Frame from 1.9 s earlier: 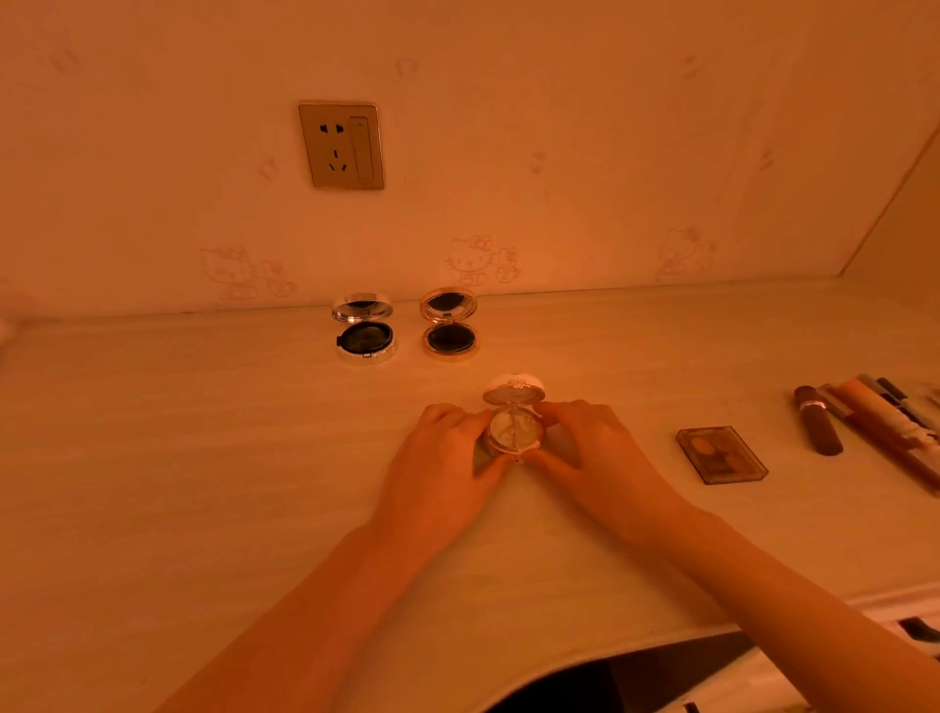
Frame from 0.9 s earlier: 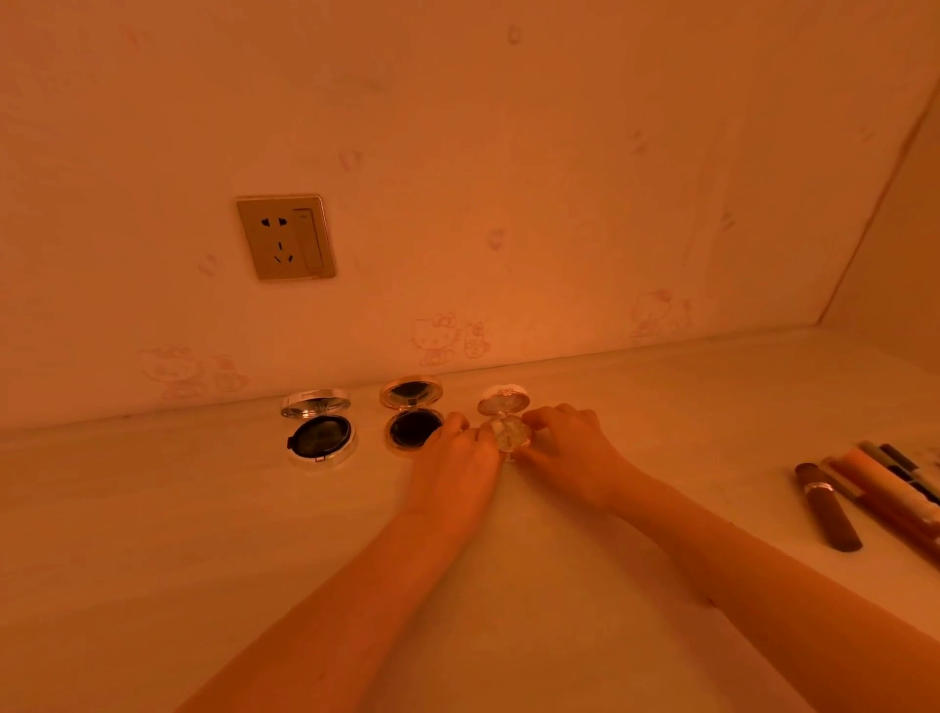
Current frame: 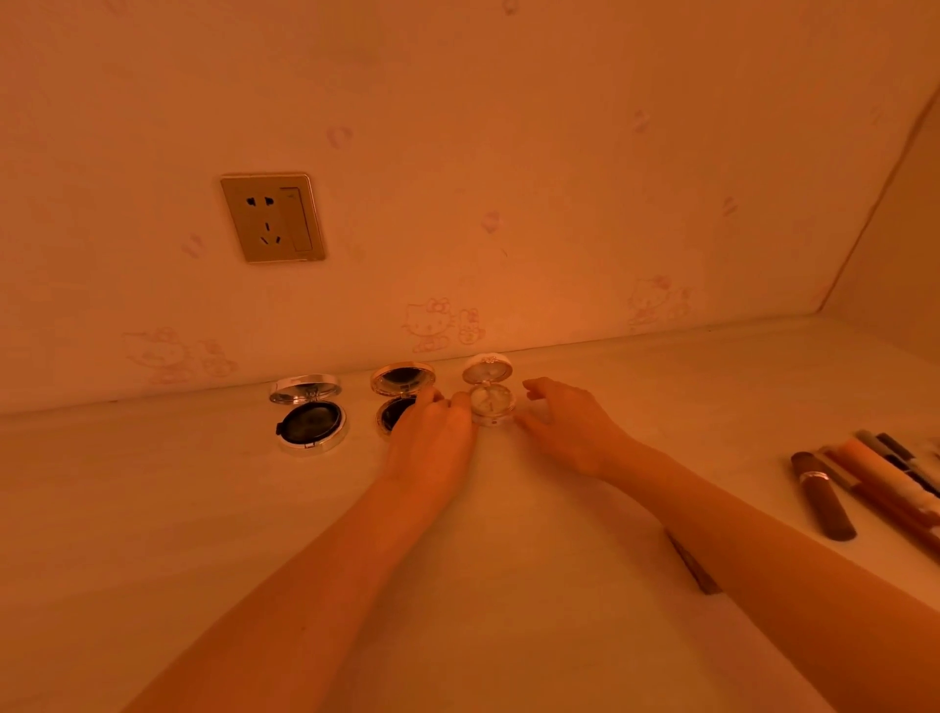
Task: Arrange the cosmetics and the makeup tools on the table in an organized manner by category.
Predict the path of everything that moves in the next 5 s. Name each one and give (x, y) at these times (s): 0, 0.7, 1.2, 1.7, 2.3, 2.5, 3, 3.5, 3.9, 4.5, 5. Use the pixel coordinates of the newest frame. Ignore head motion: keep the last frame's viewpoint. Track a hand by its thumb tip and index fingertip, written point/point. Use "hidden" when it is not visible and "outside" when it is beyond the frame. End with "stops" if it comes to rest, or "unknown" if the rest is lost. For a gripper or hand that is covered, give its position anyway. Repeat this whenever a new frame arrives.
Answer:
four-color eyeshadow palette: (696, 566) (696, 566) (731, 564) (721, 565) (636, 564) (571, 563) (445, 578) (411, 576) (412, 591) (432, 566) (438, 571)
left hand: (462, 413)/(460, 401) (625, 493)/(614, 461) (712, 539)/(663, 498) (700, 559)/(679, 509) (615, 543)/(599, 497) (553, 541)/(542, 515) (427, 537)/(455, 537) (397, 532)/(439, 518) (403, 540)/(451, 526) (440, 569)/(421, 508) (438, 570)/(426, 517)
right hand: (515, 410)/(525, 376) (718, 488)/(705, 455) (745, 531)/(731, 514) (736, 544)/(727, 506) (652, 542)/(639, 496) (592, 544)/(584, 474) (438, 619)/(440, 501) (409, 623)/(417, 511) (445, 572)/(429, 510) (474, 492)/(453, 483) (460, 492)/(441, 491)

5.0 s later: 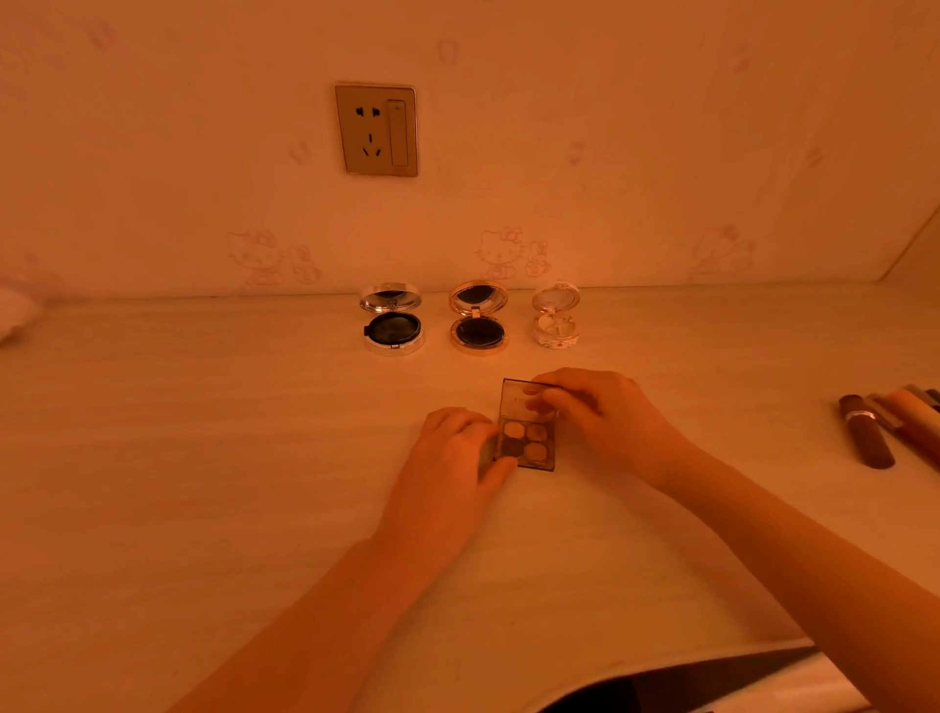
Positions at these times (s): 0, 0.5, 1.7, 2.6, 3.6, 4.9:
four-color eyeshadow palette: (526, 442) (524, 442) (485, 427) (393, 385) stops
left hand: (518, 448)/(507, 408) (522, 449)/(517, 407) (473, 428)/(479, 393) (379, 389)/(379, 365) (631, 411)/(637, 378) outside
right hand: (541, 388)/(521, 387) (536, 390)/(515, 390) (508, 441)/(504, 398) (413, 390)/(413, 364) (696, 433)/(686, 385) outside

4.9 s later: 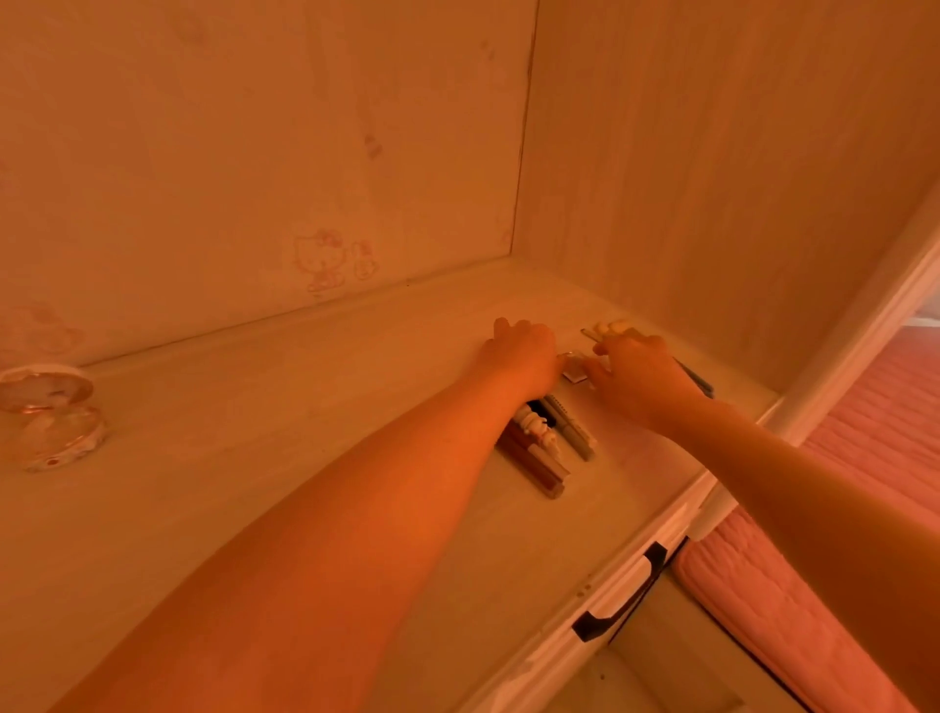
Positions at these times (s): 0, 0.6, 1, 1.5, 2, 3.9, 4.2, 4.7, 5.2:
brown single eyeshadow in clear square case: (574, 369) (586, 362) (564, 340) (387, 383) (111, 508) outside outside outside outside
left hand: (564, 353)/(538, 351) (566, 360)/(570, 341) (547, 324)/(563, 311) (366, 373)/(376, 365) (94, 486)/(127, 485) outside outside outside outside
right hand: (582, 353)/(600, 364) (603, 357)/(603, 366) (581, 334)/(580, 339) (424, 376)/(416, 382) (105, 554)/(114, 454) outside outside outside outside

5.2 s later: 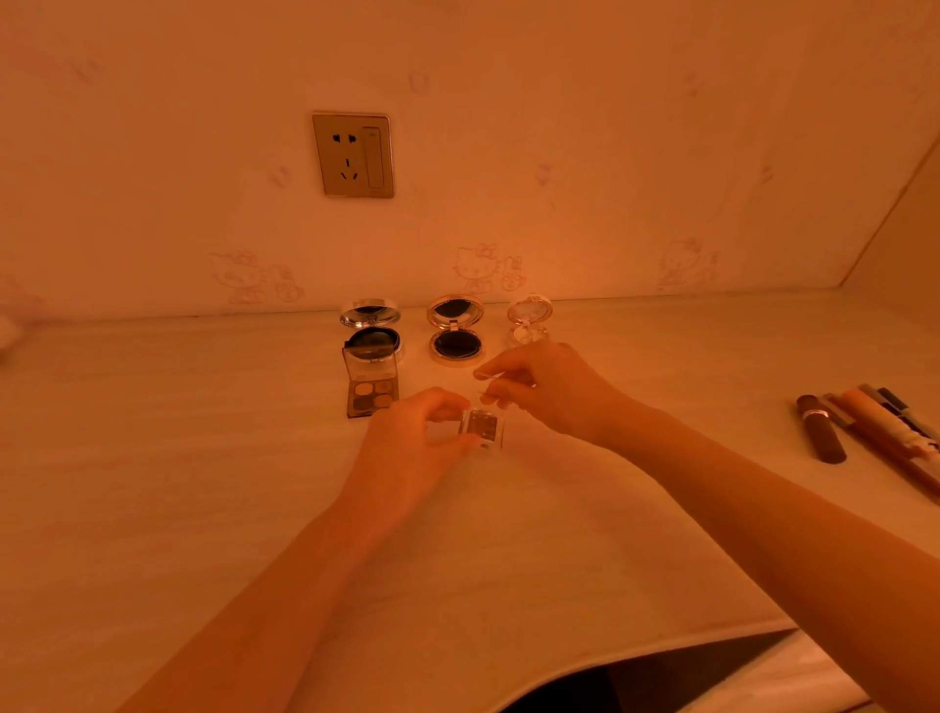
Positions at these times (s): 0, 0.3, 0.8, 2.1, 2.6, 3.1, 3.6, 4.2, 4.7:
brown single eyeshadow in clear square case: (482, 426) (470, 432) (470, 432) (461, 403) stops
left hand: (483, 430)/(477, 398) (467, 439)/(460, 406) (465, 437)/(456, 420) (458, 400)/(450, 388) (459, 395)/(451, 382) (464, 396)/(453, 380) (529, 408)/(527, 383) (810, 434)/(811, 416) outside
right hand: (489, 380)/(474, 371) (468, 392)/(461, 391) (463, 391)/(453, 389) (480, 401)/(473, 389) (483, 398)/(477, 384) (488, 399)/(482, 387) (575, 421)/(566, 392) (891, 476)/(871, 444) outside

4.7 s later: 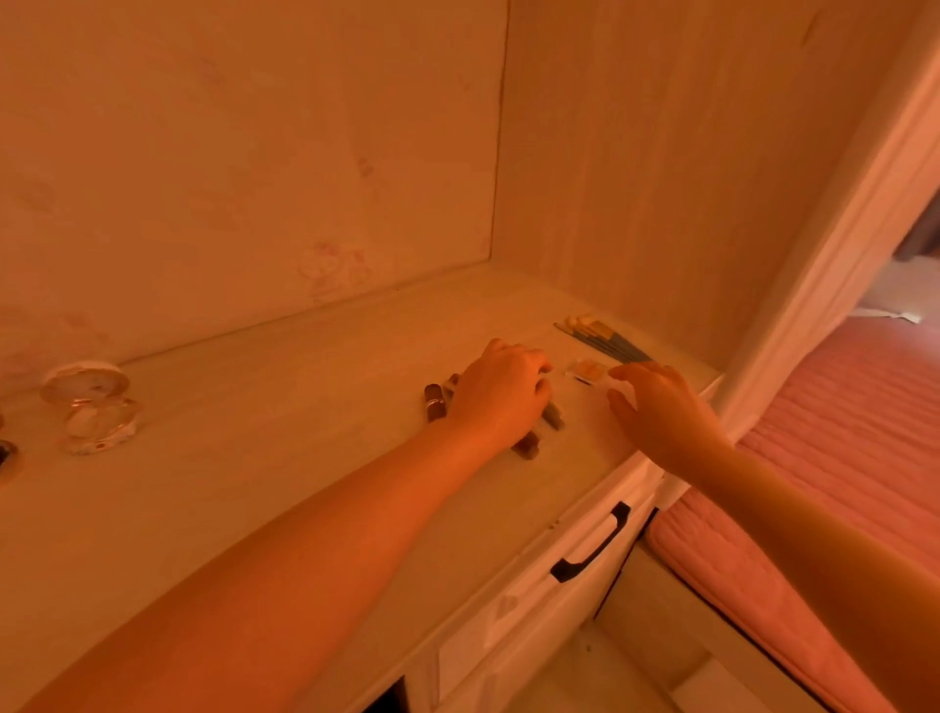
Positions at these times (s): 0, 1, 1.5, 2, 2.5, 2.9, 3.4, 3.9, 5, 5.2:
orange single eyeshadow in clear square case: (587, 373) (591, 377) (529, 382) (348, 453) (73, 587) outside outside (47, 614) (64, 614) (68, 612)
left hand: (544, 374)/(550, 363) (579, 366)/(579, 350) (513, 393)/(514, 369) (323, 441)/(340, 446) (47, 590)/(101, 565) outside outside/(7, 595) (20, 618)/(24, 574) (39, 636)/(59, 586) (40, 633)/(58, 588)
right hand: (612, 387)/(610, 371) (600, 372)/(603, 356) (540, 373)/(543, 355) (365, 431)/(347, 411) (48, 602)/(66, 529) outside outside (37, 544)/(22, 544) (31, 568)/(13, 532) (86, 565)/(79, 508)

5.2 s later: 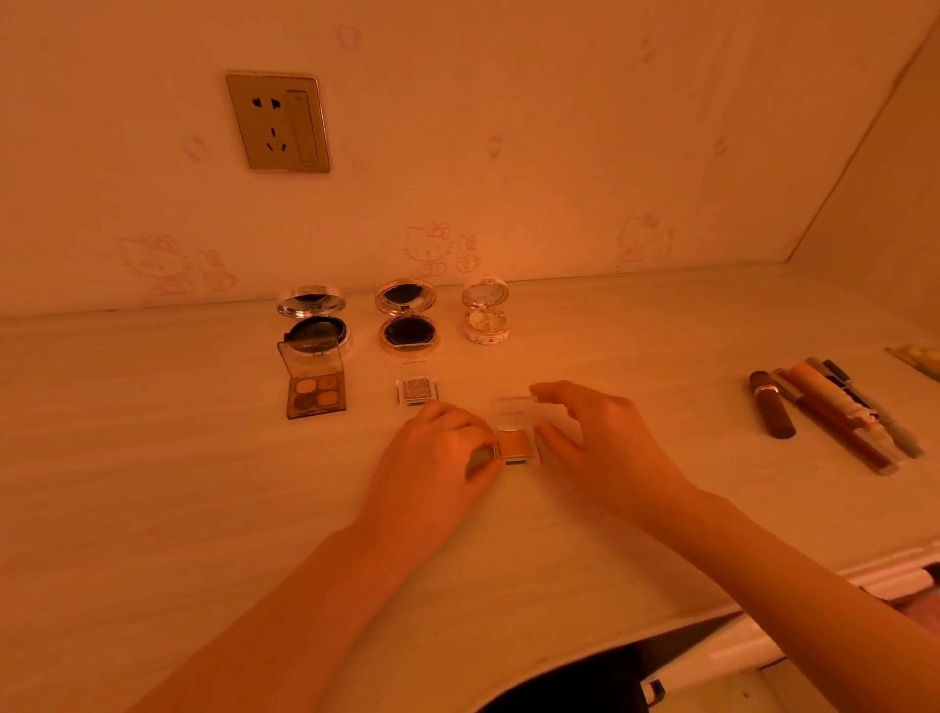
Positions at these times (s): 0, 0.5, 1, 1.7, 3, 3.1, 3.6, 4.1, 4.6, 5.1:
orange single eyeshadow in clear square case: (514, 445) (514, 436) (509, 392) (507, 381) stops
dark lipstick tube with metal band: (771, 404) (771, 404) (771, 404) (771, 404) (774, 404) (771, 402) (751, 386) (651, 388) (527, 438) (482, 427)
left hand: (505, 452)/(505, 428) (507, 441)/(508, 421) (505, 393)/(499, 380) (504, 396)/(498, 379) (758, 368)/(762, 355) (754, 373)/(759, 357) (723, 359)/(717, 346) (626, 394)/(616, 377) (522, 447)/(528, 431) (496, 434)/(488, 433)
right hand: (536, 419)/(525, 379) (533, 439)/(523, 413) (530, 387)/(521, 379) (548, 378)/(535, 361) (774, 425)/(787, 426) (773, 424)/(782, 423) (759, 411)/(761, 381) (670, 402)/(663, 371) (544, 450)/(540, 420) (493, 445)/(482, 422)

